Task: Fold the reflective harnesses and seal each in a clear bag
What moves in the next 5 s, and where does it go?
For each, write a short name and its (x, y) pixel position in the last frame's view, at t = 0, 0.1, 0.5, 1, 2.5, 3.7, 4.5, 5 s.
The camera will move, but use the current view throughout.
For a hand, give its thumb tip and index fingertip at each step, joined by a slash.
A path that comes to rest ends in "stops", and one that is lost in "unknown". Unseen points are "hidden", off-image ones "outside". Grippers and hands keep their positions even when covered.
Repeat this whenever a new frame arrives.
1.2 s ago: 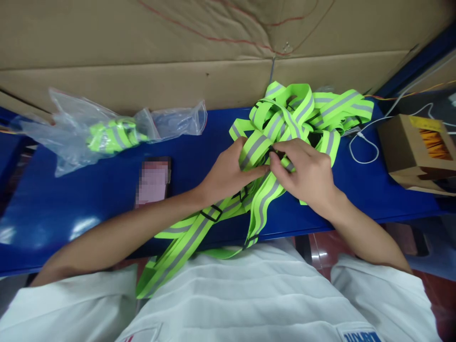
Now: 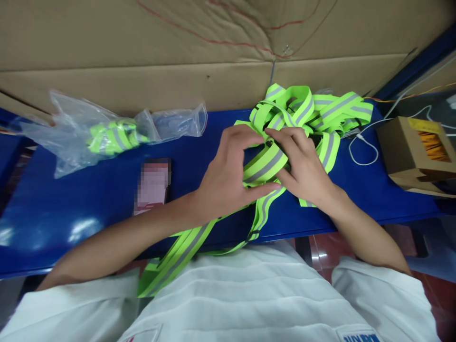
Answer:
neon green reflective harness: (259, 177) (261, 180) (263, 177) (254, 184) (260, 187) (258, 194) (247, 192) (241, 173)
left hand: (277, 183)/(267, 144) (269, 178)/(278, 157) (274, 189)/(267, 170) (268, 153)/(269, 148) (275, 183)/(270, 169) (256, 181)/(259, 185) (263, 185)/(265, 175) (252, 156)/(247, 147)
right hand: (280, 165)/(264, 133) (278, 165)/(264, 133) (278, 169)/(261, 133) (276, 169)/(262, 138) (286, 169)/(272, 155) (271, 184)/(259, 165) (271, 188)/(261, 147) (269, 173)/(256, 153)

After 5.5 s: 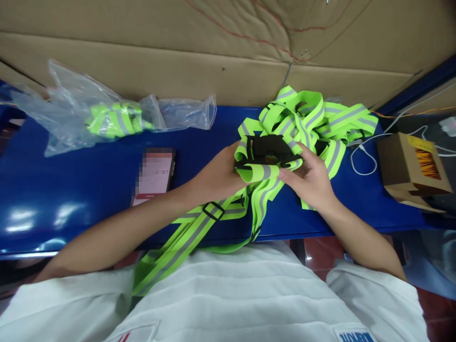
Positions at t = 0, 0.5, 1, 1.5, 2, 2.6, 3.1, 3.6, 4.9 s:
neon green reflective harness: (260, 176) (262, 179) (261, 185) (266, 186) (271, 191) (269, 186) (269, 183) (270, 188) (266, 193)
right hand: (274, 173)/(273, 149) (273, 174)/(283, 163) (271, 171)/(283, 164) (275, 169)/(276, 165) (277, 164)/(276, 170) (293, 167)/(292, 160) (284, 166)/(283, 161) (281, 163)/(278, 167) (262, 186)/(258, 182)

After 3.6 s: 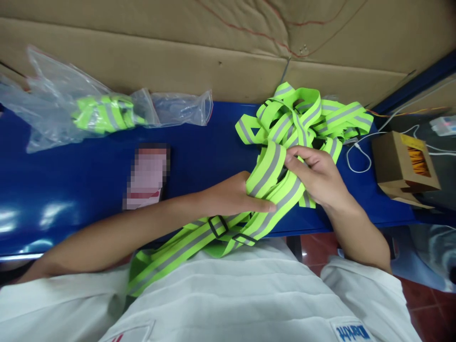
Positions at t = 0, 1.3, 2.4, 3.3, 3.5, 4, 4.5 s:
neon green reflective harness: (268, 185) (264, 190) (265, 189) (269, 194) (268, 191) (259, 179) (258, 179)
left hand: (281, 212)/(279, 199) (277, 218)/(277, 199) (279, 224)/(271, 209) (255, 227)/(258, 219) (258, 226)/(257, 223) (265, 203)/(253, 204) (268, 211)/(271, 196)
right hand: (279, 160)/(275, 164) (259, 183)/(255, 179) (272, 164)/(261, 163) (287, 169)/(274, 165) (278, 157)/(266, 171) (254, 199)/(255, 157) (254, 188)/(260, 158)

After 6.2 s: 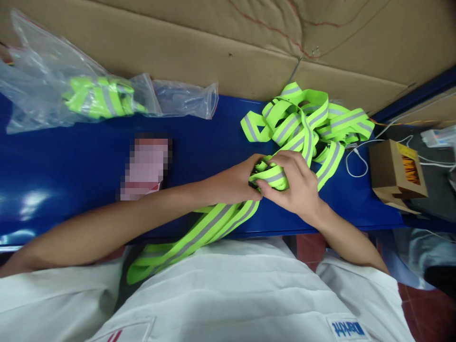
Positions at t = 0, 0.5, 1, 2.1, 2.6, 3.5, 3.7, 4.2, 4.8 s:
neon green reflective harness: (267, 178) (265, 175) (271, 184) (267, 180) (276, 180) (276, 180) (276, 182) (269, 176) (273, 175)
left hand: (262, 196)/(272, 167) (273, 194)/(267, 169) (275, 210)/(274, 206) (272, 199)/(265, 203) (270, 204)/(263, 205) (276, 203)/(265, 200) (278, 205)/(273, 204) (273, 196)/(266, 195) (288, 202)/(278, 206)
right hand: (256, 184)/(267, 162) (265, 172)/(271, 151) (278, 164)/(280, 146) (255, 197)/(261, 153) (296, 155)/(280, 157) (297, 160)/(284, 167) (289, 152)/(280, 149) (254, 203)/(267, 139) (268, 184)/(274, 139)

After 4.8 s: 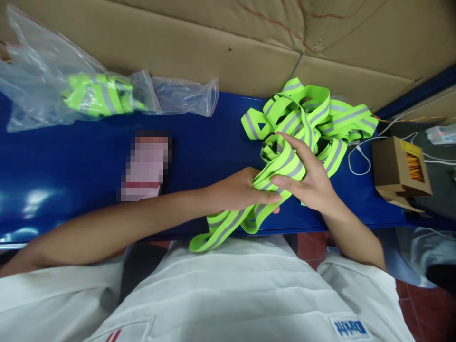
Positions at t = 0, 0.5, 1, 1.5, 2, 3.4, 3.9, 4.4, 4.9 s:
neon green reflective harness: (275, 173) (275, 170) (276, 168) (275, 168) (268, 162) (279, 165) (283, 161) (276, 174) (247, 177)
left hand: (290, 200)/(279, 204) (279, 196)/(290, 175) (267, 194)/(266, 184) (268, 191)/(264, 183) (272, 185)/(257, 186) (276, 196)/(268, 199) (286, 194)/(263, 202) (279, 215)/(270, 147) (249, 221)/(251, 140)
right hand: (269, 181)/(276, 136) (293, 161)/(267, 154) (301, 154)/(274, 145) (297, 153)/(278, 140) (268, 177)/(275, 136) (282, 169)/(282, 147) (296, 162)/(284, 146) (296, 162)/(267, 159) (265, 152)/(236, 165)

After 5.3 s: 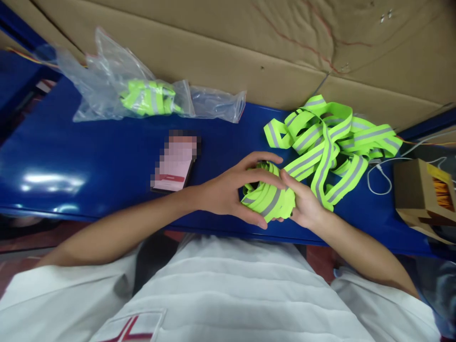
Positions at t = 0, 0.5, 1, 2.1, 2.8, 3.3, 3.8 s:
neon green reflective harness: (269, 194) (266, 198) (272, 189) (273, 182) (291, 180) (309, 179) (290, 201)
clear plastic zip bag: (218, 104) (218, 104) (218, 104) (218, 104) (222, 111) (247, 166) (238, 188)
left hand: (260, 237)/(283, 188) (260, 224)/(284, 198) (269, 212)/(277, 174) (276, 214)/(270, 158) (236, 139)/(244, 97) (268, 199)/(285, 153) (262, 220)/(274, 172)
right hand: (281, 169)/(255, 183) (274, 173)/(256, 192) (318, 179)/(284, 173) (271, 193)/(269, 166) unknown

